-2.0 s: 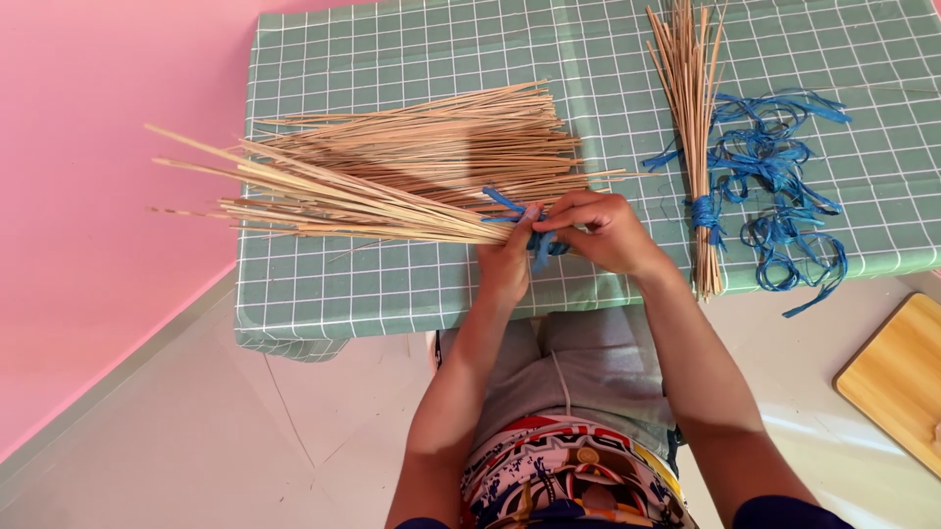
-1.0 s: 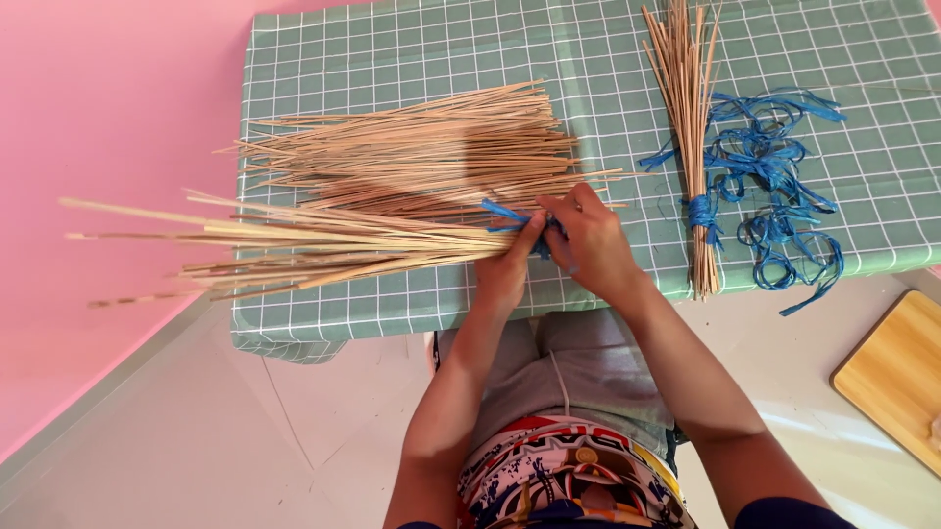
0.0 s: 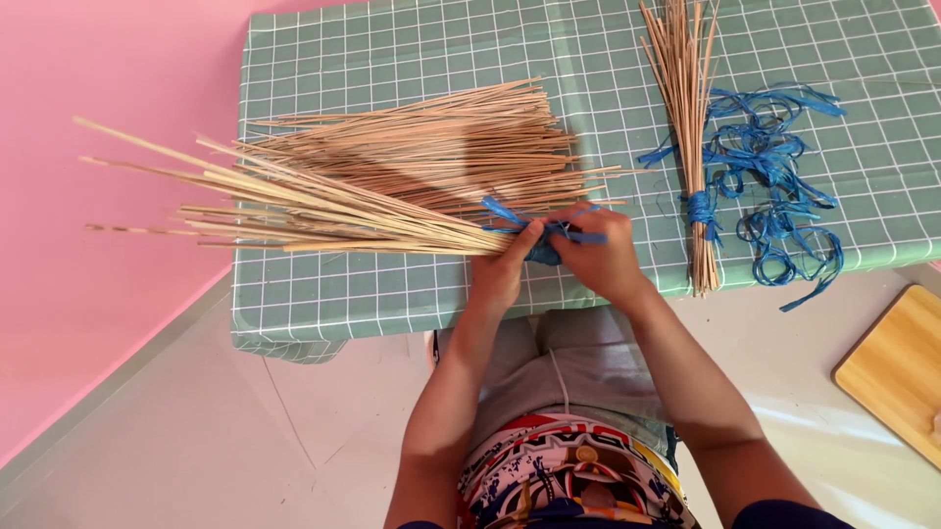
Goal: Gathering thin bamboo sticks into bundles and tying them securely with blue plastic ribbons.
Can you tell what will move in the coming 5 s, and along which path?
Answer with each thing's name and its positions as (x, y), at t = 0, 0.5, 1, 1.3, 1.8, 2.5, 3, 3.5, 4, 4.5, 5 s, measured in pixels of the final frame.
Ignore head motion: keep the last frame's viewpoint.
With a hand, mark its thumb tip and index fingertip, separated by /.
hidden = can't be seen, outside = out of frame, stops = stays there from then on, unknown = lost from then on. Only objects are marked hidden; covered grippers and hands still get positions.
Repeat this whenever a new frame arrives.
bamboo stick bundle tied with blue ribbon: (368, 217) (366, 212) (372, 205) (377, 207) (374, 196) (375, 180) (370, 159) (404, 134) (506, 119) (675, 116) (652, 132)
blue plastic ribbon: (548, 242) (551, 247) (547, 245) (536, 233) (524, 224) (517, 220) (544, 219) (570, 232) (606, 245) (676, 209) (669, 215)
left hand: (538, 227)/(535, 223) (551, 233)/(543, 231) (539, 223)/(528, 223) (526, 205)/(504, 194) (504, 191)/(487, 184) (503, 186)/(485, 177) (537, 221)/(510, 174) (561, 244)/(545, 202) (578, 210)/(571, 196) (517, 216)/(524, 206) (492, 242)/(494, 251)
right hand: (552, 230)/(543, 222) (563, 244)/(565, 232) (562, 242)/(576, 235) (559, 245)/(575, 245) (550, 244)/(554, 245) (541, 260)/(548, 221) (560, 247)/(575, 233) (561, 259)/(574, 243) (590, 269)/(597, 254) (663, 239)/(679, 193) (569, 205)/(559, 190)

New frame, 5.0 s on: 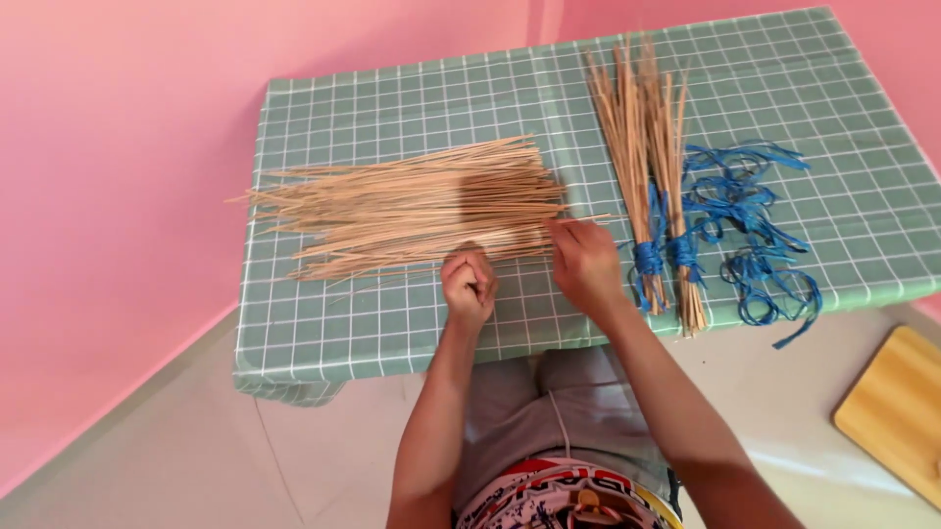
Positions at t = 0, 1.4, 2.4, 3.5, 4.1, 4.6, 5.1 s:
untied bunch of thin bamboo sticks: (441, 247) (387, 252) (432, 260) (421, 257) (419, 261) (432, 254) (432, 252)
left hand: (479, 273)/(482, 281) (342, 229)/(372, 265) (424, 228)/(442, 269) (429, 224)/(449, 264) (449, 223)/(464, 268) (497, 253)/(501, 241) (481, 249)/(487, 242)
right hand: (552, 237)/(543, 223) (610, 218)/(665, 189) (597, 233)/(605, 223) (533, 268)/(580, 218) (565, 248)/(563, 240) (590, 236)/(590, 237) (573, 204)/(574, 198)

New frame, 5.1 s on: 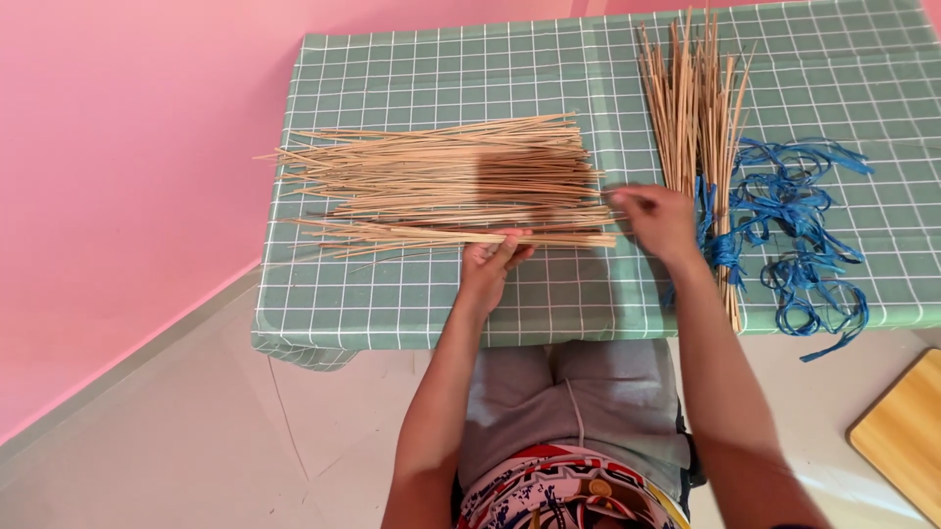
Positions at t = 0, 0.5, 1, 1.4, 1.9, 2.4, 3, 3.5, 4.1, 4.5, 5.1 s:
right hand: (613, 199)/(615, 192) (629, 192)/(623, 190) (578, 229)/(571, 227) (565, 258)/(560, 253) (595, 203)/(593, 195) (604, 195)/(600, 190) (588, 222)/(584, 218) (571, 230)/(571, 225) (601, 219)/(614, 196) (596, 228)/(602, 210) (584, 222)/(581, 203)

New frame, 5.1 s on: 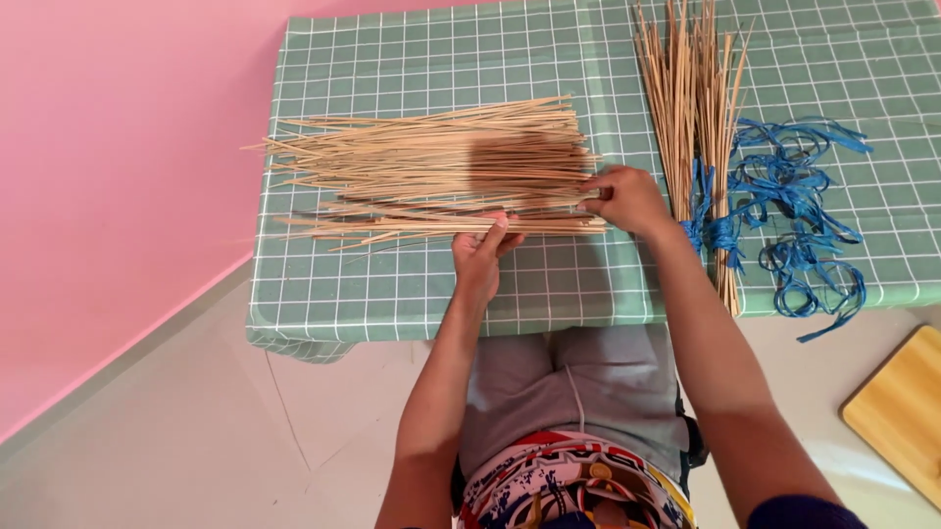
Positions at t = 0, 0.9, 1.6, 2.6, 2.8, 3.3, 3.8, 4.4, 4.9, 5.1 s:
left hand: (503, 219)/(505, 213) (506, 221)/(506, 212) (502, 223)/(505, 212) (512, 219)/(510, 210) (510, 218)/(509, 210) (510, 219)/(509, 211) (492, 213)/(501, 216) (475, 210)/(513, 226) stops
right hand: (581, 211)/(579, 192) (637, 182)/(638, 178) (722, 172)/(721, 162) (595, 215)/(596, 208) (607, 207)/(613, 186) (546, 220)/(543, 216) (516, 252)/(526, 208) (552, 230)/(553, 224) (583, 251)/(616, 209) (573, 256)/(604, 211)

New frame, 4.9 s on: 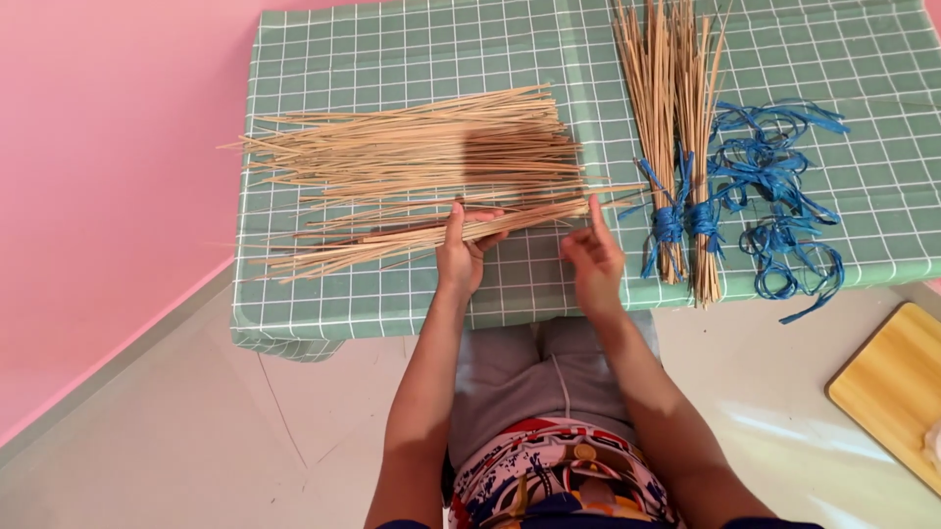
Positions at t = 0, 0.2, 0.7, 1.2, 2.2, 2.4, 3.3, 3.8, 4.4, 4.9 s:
left hand: (450, 202)/(489, 216) (453, 202)/(492, 217) (452, 205)/(492, 218) (452, 203)/(489, 218) (449, 205)/(487, 197) (450, 204)/(488, 195) (453, 204)/(478, 190) (450, 206)/(472, 191) (468, 208)/(464, 180) (460, 206)/(483, 207)
right hand: (565, 242)/(596, 199) (556, 247)/(585, 201) (563, 249)/(598, 202) (615, 205)/(602, 190) (652, 183)/(647, 181) (659, 187)/(655, 185) (677, 177)/(678, 177) (599, 204)/(595, 201) (602, 203)/(599, 202) (596, 200)/(590, 194)

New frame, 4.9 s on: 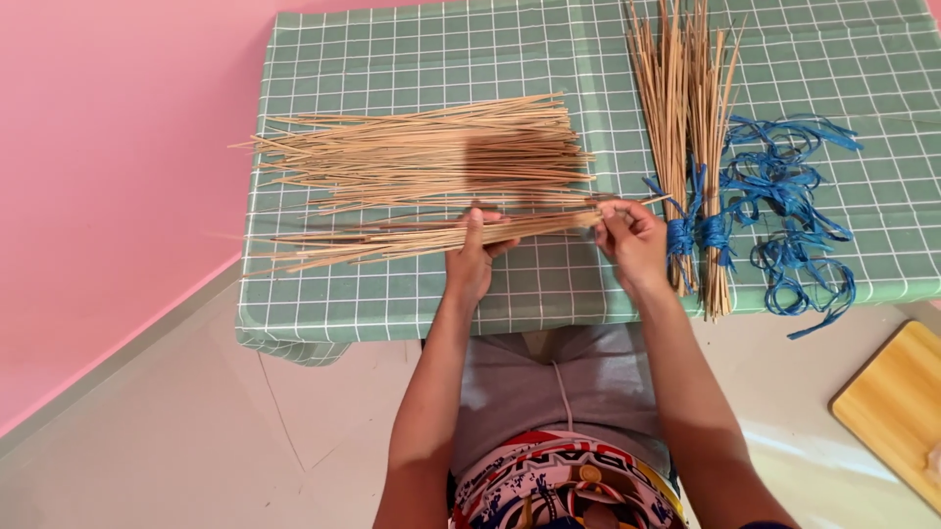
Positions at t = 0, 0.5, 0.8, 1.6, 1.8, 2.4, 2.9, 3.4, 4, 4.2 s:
left hand: (471, 212)/(493, 214) (459, 210)/(483, 225) (458, 207)/(480, 223) (462, 209)/(489, 210) (467, 208)/(493, 203) (470, 207)/(488, 193) (462, 210)/(483, 198) (458, 209)/(483, 208) (461, 209)/(484, 216) (460, 209)/(486, 216)
right hand: (607, 209)/(602, 203) (596, 223)/(597, 195) (617, 177)/(601, 197) (597, 178)/(591, 167) (611, 169)/(616, 152) (600, 188)/(606, 175) (596, 216)/(591, 203) (600, 221)/(587, 212) (530, 223)/(523, 217) (514, 225)/(510, 219)

